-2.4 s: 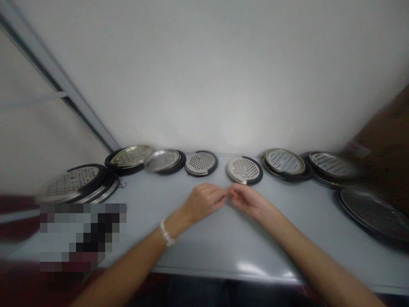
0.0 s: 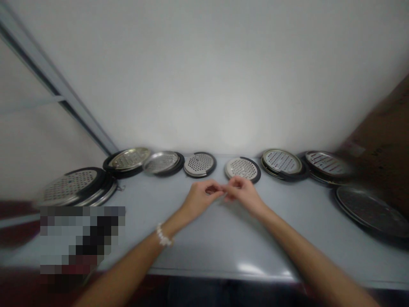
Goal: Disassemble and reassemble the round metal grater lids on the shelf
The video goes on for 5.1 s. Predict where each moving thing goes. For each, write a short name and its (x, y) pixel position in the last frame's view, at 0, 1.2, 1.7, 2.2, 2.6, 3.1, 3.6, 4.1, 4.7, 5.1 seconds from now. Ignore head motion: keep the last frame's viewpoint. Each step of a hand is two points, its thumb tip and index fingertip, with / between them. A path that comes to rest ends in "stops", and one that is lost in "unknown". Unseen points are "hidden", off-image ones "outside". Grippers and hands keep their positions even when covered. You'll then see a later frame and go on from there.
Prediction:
tiny metal clip: (224, 193) hidden (224, 192) (224, 191) (222, 189) (223, 187) (227, 185) (226, 189) stops
left hand: (223, 192)/(224, 192) (225, 200)/(229, 200) (220, 200)/(224, 200) (219, 199)/(223, 201) (218, 196)/(222, 198) (220, 190)/(222, 193) (226, 192)/(223, 190) (225, 192)/(220, 195) (225, 193)/(218, 196) (227, 194)/(221, 188)
right hand: (221, 186)/(229, 190) (222, 188)/(230, 191) (222, 185)/(230, 193) (223, 183)/(229, 192) (223, 186)/(229, 194) (226, 180)/(230, 190) (229, 175)/(231, 184) (228, 177)/(230, 184) (223, 184)/(228, 191) (224, 180)/(228, 187)

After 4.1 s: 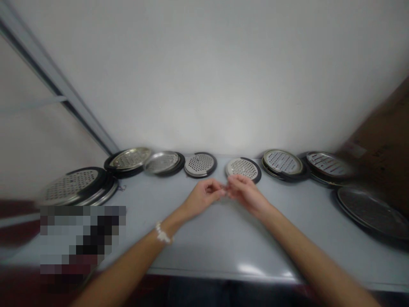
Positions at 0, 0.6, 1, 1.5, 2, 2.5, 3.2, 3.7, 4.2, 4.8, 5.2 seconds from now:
left hand: (226, 192)/(220, 195) (226, 194)/(219, 196) (228, 194)/(222, 188) (226, 195)/(225, 189) (226, 191)/(220, 191) (226, 195)/(227, 189) (225, 194)/(219, 195) (226, 191)/(226, 190) (228, 199)/(223, 194) (226, 192)/(226, 191) (219, 185)/(222, 190)
right hand: (228, 178)/(230, 184) (223, 184)/(229, 191) (225, 181)/(228, 188) (225, 182)/(229, 188) (222, 187)/(223, 192) (225, 182)/(228, 189) (219, 188)/(222, 193) (225, 181)/(229, 188) (222, 185)/(225, 192) (222, 184)/(224, 192) (233, 185)/(236, 173)

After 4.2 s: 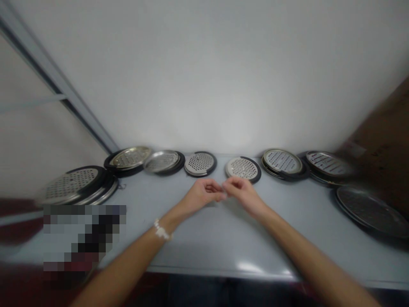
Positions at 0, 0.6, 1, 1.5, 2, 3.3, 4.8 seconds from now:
small perforated grater lid with black base: (243, 169) (243, 169) (242, 169) (244, 163) (252, 161) (228, 184) (228, 184)
left hand: (227, 198)/(223, 193) (226, 191)/(226, 190) (219, 184)/(222, 189) (217, 181)/(220, 184) (214, 178)/(216, 184) (223, 191)/(222, 190) (225, 190)/(221, 185)
right hand: (221, 184)/(225, 191) (221, 183)/(224, 191) (232, 184)/(236, 172) (242, 171)/(249, 168) (264, 159)/(263, 154) (223, 188)/(222, 189) (224, 193)/(222, 183)

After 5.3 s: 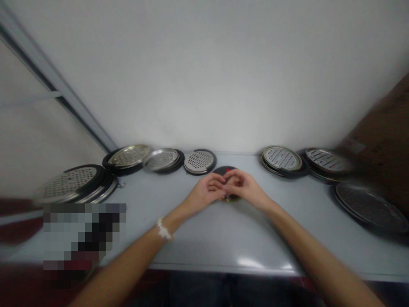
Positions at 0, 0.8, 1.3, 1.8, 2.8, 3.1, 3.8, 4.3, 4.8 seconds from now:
left hand: (227, 194)/(224, 183) (225, 189)/(223, 188) (227, 191)/(227, 190) (222, 194)/(226, 198) (223, 196)/(229, 199) (224, 196)/(228, 199) (226, 196)/(229, 199) (227, 195)/(232, 197) (233, 204)/(235, 193)
right hand: (222, 188)/(224, 180) (221, 193)/(224, 186) (225, 191)/(228, 194) (235, 197)/(232, 200) (234, 196)/(232, 200) (234, 197)/(232, 201) (235, 197)/(234, 201) (237, 197)/(236, 199) (241, 197)/(239, 198)

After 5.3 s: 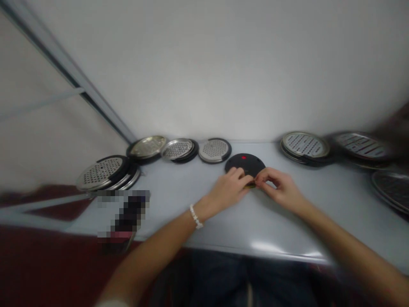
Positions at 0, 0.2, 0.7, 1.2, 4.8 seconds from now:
small perforated grater lid with black base: (245, 170) (244, 168) (239, 160) (237, 157) (233, 145)
left hand: (249, 190)/(251, 182) (247, 185)/(247, 181) (233, 167)/(234, 160) (224, 154)/(222, 154) (179, 151)/(181, 148)
right hand: (259, 183)/(258, 186) (251, 181)/(252, 188) (245, 178)/(234, 175) (253, 153)/(251, 157) (256, 158)/(252, 161)

